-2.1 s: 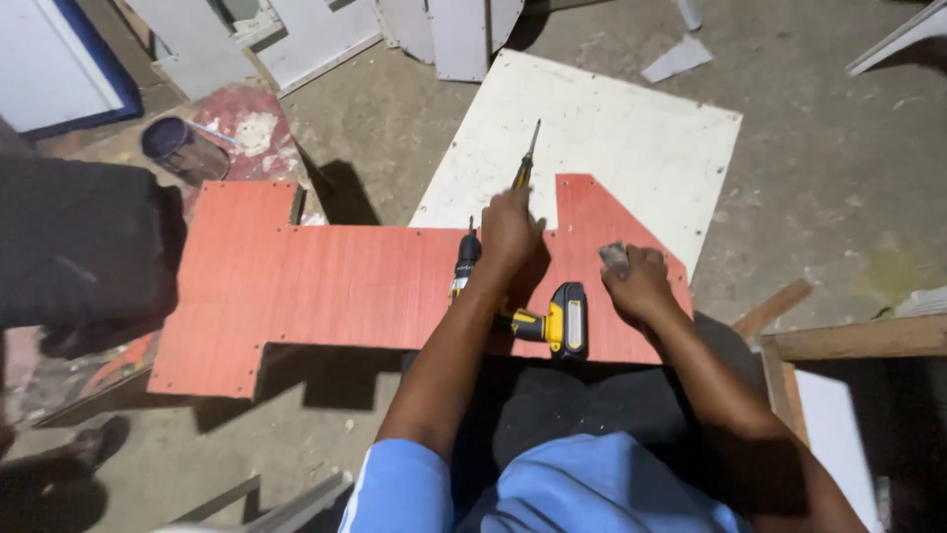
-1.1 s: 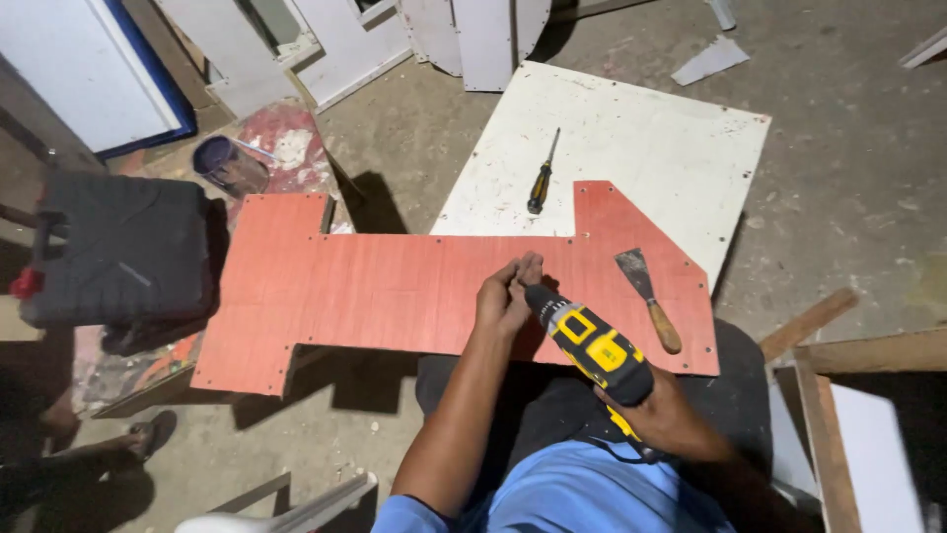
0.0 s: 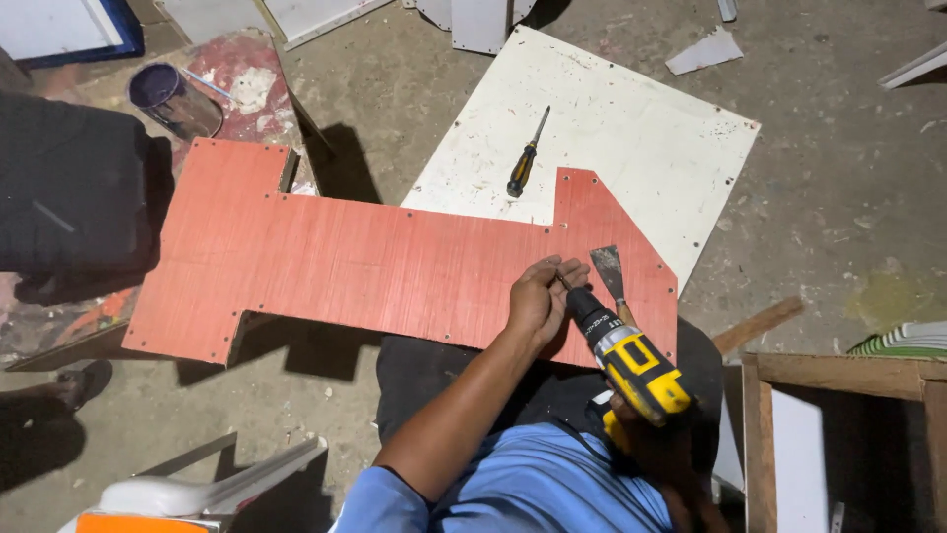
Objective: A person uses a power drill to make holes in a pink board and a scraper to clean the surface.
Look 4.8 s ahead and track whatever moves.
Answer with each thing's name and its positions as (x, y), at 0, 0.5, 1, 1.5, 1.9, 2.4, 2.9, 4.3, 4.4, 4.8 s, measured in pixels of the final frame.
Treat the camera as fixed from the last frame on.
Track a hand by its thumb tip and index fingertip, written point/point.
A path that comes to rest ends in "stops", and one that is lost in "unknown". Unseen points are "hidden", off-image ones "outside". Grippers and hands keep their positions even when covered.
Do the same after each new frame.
yellow and black cordless drill: (636, 373) (638, 362) (636, 274) (620, 226) (606, 180) (601, 181) (606, 176) (798, 341) (786, 365) (806, 375)
left hand: (549, 269)/(557, 257) (558, 261)/(578, 251) (564, 232)/(570, 220) (559, 225)/(568, 219) (583, 150)/(578, 129) (596, 150)/(597, 146) (593, 147)/(596, 145) (585, 250)/(569, 213) (575, 230)/(555, 206) (555, 202)/(550, 222)
right hand: (616, 404)/(627, 379) (618, 394)/(631, 368) (614, 305)/(637, 287) (606, 258)/(629, 237) (598, 221)/(614, 221) (614, 217)/(630, 225) (602, 221)/(630, 223) (760, 347)/(769, 338) (754, 374)/(774, 363) (750, 377)/(748, 372)

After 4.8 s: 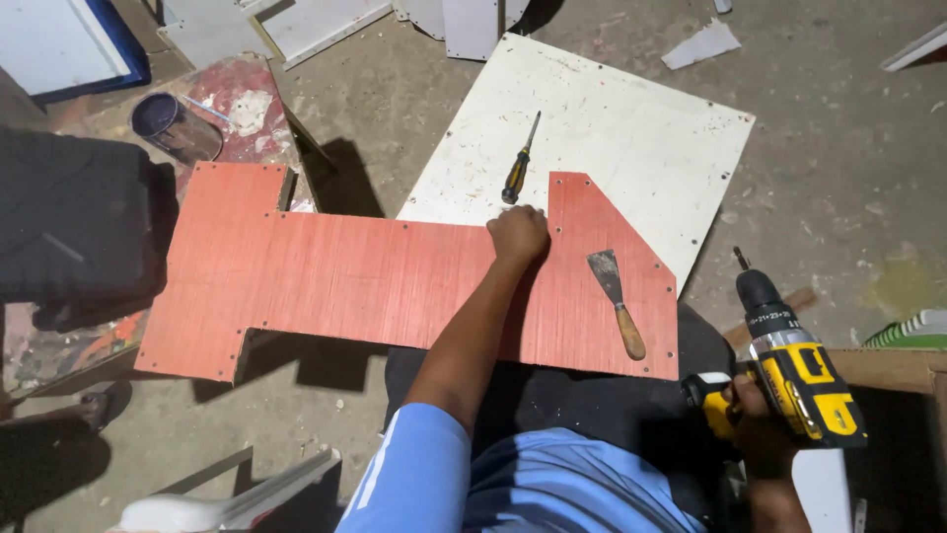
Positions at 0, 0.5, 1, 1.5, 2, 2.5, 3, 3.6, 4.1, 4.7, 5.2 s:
yellow and black cordless drill: (792, 385) (794, 398) (787, 366) (629, 232) (581, 205) (585, 200) (572, 205) (556, 191) (560, 194) (564, 193) (648, 268)
wooden-handled metal scraper: (617, 303) (578, 312) (474, 272) (462, 275) stops
left hand: (540, 218)/(537, 238) (596, 360)/(588, 330) (478, 303)/(475, 290) (506, 297)/(499, 284) (505, 300)/(501, 273) (503, 299)/(499, 272) (502, 299)/(498, 271) (504, 299)/(499, 270) (505, 299)/(500, 270) (510, 301)/(505, 272) (543, 247)/(537, 243)
right hand: (738, 388)/(735, 383) (748, 399)/(755, 383) (752, 390)/(752, 368) (617, 264)/(624, 244) (556, 240)/(590, 215) (556, 236)/(589, 209) (583, 236)/(593, 216) (565, 215)/(577, 223) (569, 223)/(587, 229) (576, 229)/(591, 233) (639, 308)/(656, 270)

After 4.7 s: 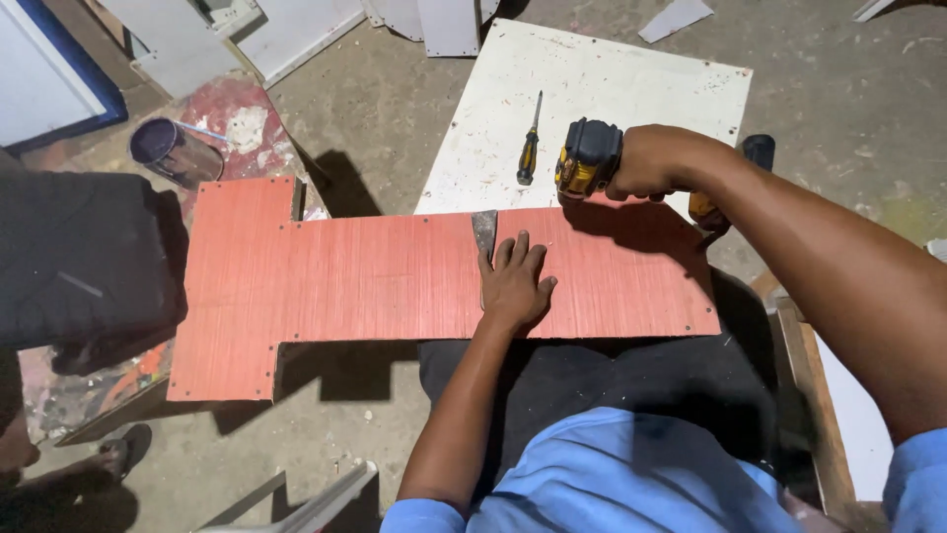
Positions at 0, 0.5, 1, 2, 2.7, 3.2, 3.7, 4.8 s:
yellow and black cordless drill: (604, 160) (693, 226) (630, 278) (629, 290) (644, 285) (627, 282) stops
wooden-handled metal scraper: (485, 259) (485, 259) (485, 259) (487, 264) (651, 212) (616, 235) (615, 235) (604, 241)
left hand: (552, 280)/(541, 253) (573, 224)/(566, 220) (486, 182)/(489, 185) (415, 289)/(412, 280) (641, 296)/(608, 252) (550, 205)/(550, 200) (541, 202)/(546, 208) (517, 196)/(524, 197)
right hand: (619, 196)/(634, 198) (689, 268)/(700, 229) (644, 307)/(645, 262) (476, 291)/(480, 268) (639, 180)/(638, 195) (569, 222)/(582, 238) (575, 215)/(578, 232) (558, 209)/(556, 218)

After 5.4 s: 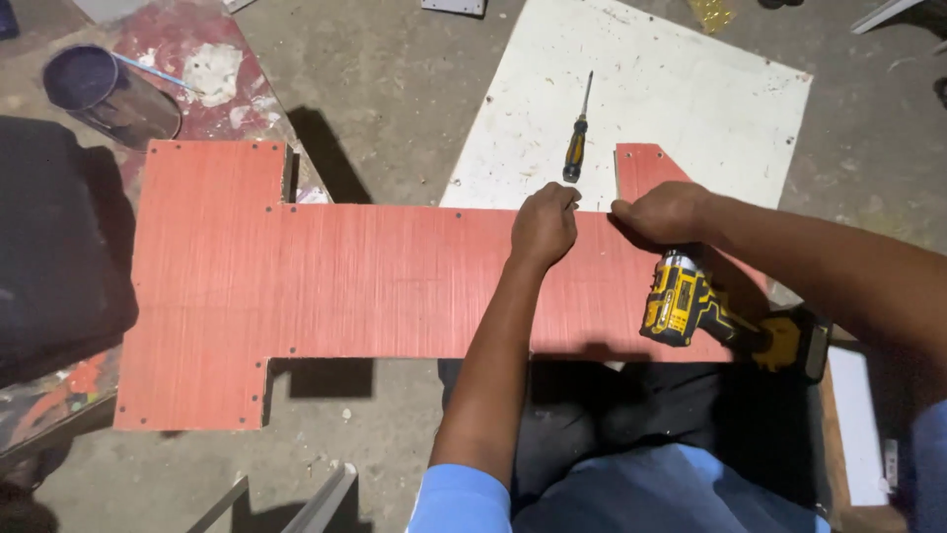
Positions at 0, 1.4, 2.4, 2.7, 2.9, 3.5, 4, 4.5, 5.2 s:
yellow and black cordless drill: (695, 303) (695, 303) (695, 303) (695, 303) (695, 303) (706, 315) (731, 336) (781, 404) (789, 377)
wooden-handled metal scraper: (645, 230) (653, 254) (653, 257) (735, 181) (760, 232) (600, 305) stops
left hand: (563, 202)/(574, 195) (584, 197)/(578, 196) (569, 195)/(577, 177) (613, 206)/(576, 178) (595, 207)/(570, 186) (537, 279)/(526, 265) (629, 275)/(640, 274) (636, 286)/(640, 276) (635, 284)/(638, 268)
right hand: (626, 223)/(647, 230) (636, 233)/(631, 248) (623, 229)/(632, 227) (735, 125)/(722, 135) (739, 201)/(738, 195) (714, 361)/(729, 292) (747, 383)/(764, 332) (767, 445)/(767, 417) (765, 410)/(753, 416)

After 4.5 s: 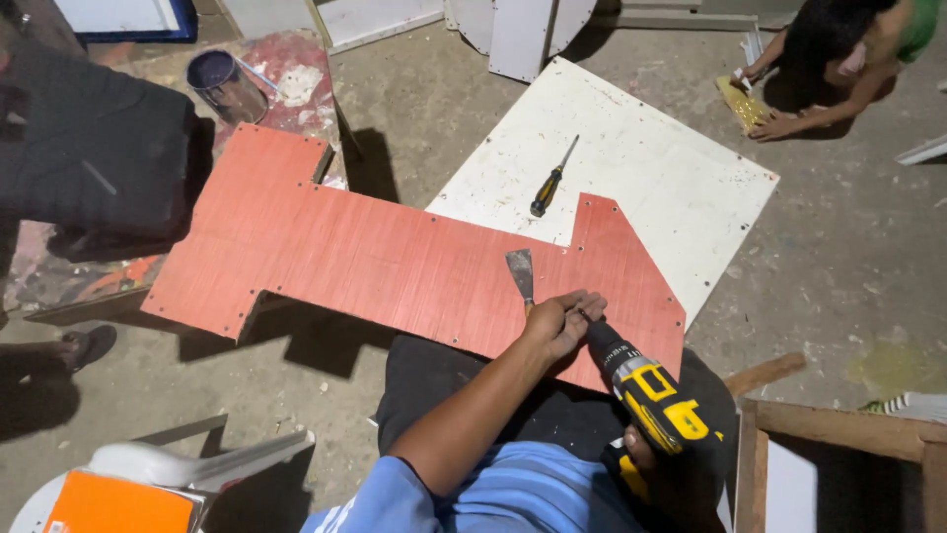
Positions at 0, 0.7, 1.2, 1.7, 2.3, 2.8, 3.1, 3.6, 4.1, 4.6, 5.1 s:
yellow and black cordless drill: (654, 407) (672, 392) (675, 388) (656, 317) (646, 282) (629, 214) (627, 209) (622, 212) (612, 208) stops
left hand: (572, 296)/(582, 293) (566, 289)/(575, 278) (571, 287)/(580, 278) (571, 272)/(578, 259) (570, 268)/(580, 263) (634, 195)/(634, 183) (627, 185)/(632, 182) (619, 186)/(627, 182) (610, 188)/(594, 145) (595, 193)/(574, 151) (607, 200)/(585, 153)
right hand: (631, 437)/(638, 415) (643, 413)/(635, 420) (636, 403)/(629, 408) (623, 340)/(632, 370) (630, 316)/(641, 317) (630, 247)/(645, 252) (621, 259)/(644, 256) (630, 252)/(646, 254) (619, 247)/(634, 250) (615, 245)/(624, 247) (623, 259)/(633, 262)

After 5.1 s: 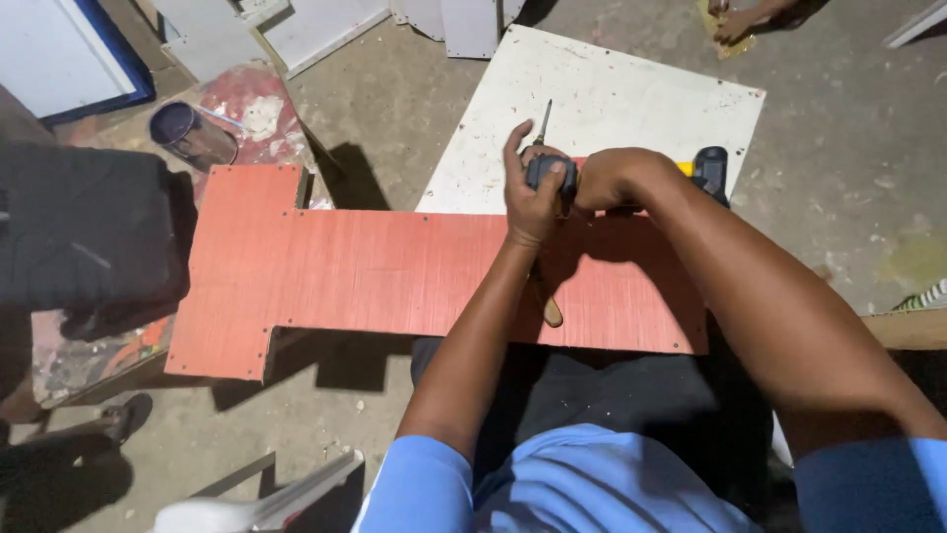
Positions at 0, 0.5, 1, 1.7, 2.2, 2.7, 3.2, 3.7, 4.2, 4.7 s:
yellow and black cordless drill: (570, 178) (791, 258) (782, 349) (626, 291) (605, 284) (605, 284) (605, 284) (605, 284) (646, 238) (743, 147)
pink board shaped like a number one: (426, 275) (426, 275) (426, 275) (446, 276) (432, 288) (443, 274) (492, 264) (483, 258) (460, 266) (460, 266)
left hand: (562, 165)/(529, 123) (548, 216)/(537, 212) (559, 212)/(554, 219) (317, 312)/(306, 313) (315, 313)/(331, 316) (331, 299)/(360, 304) (388, 311)/(416, 312) (412, 313)/(436, 326) (424, 287)/(436, 292) (493, 292)/(486, 273)
right hand: (595, 218)/(607, 218) (756, 283)/(755, 277) (754, 375)/(763, 358) (637, 321)/(635, 269) (755, 279)/(757, 277) (696, 320)/(686, 305) unknown

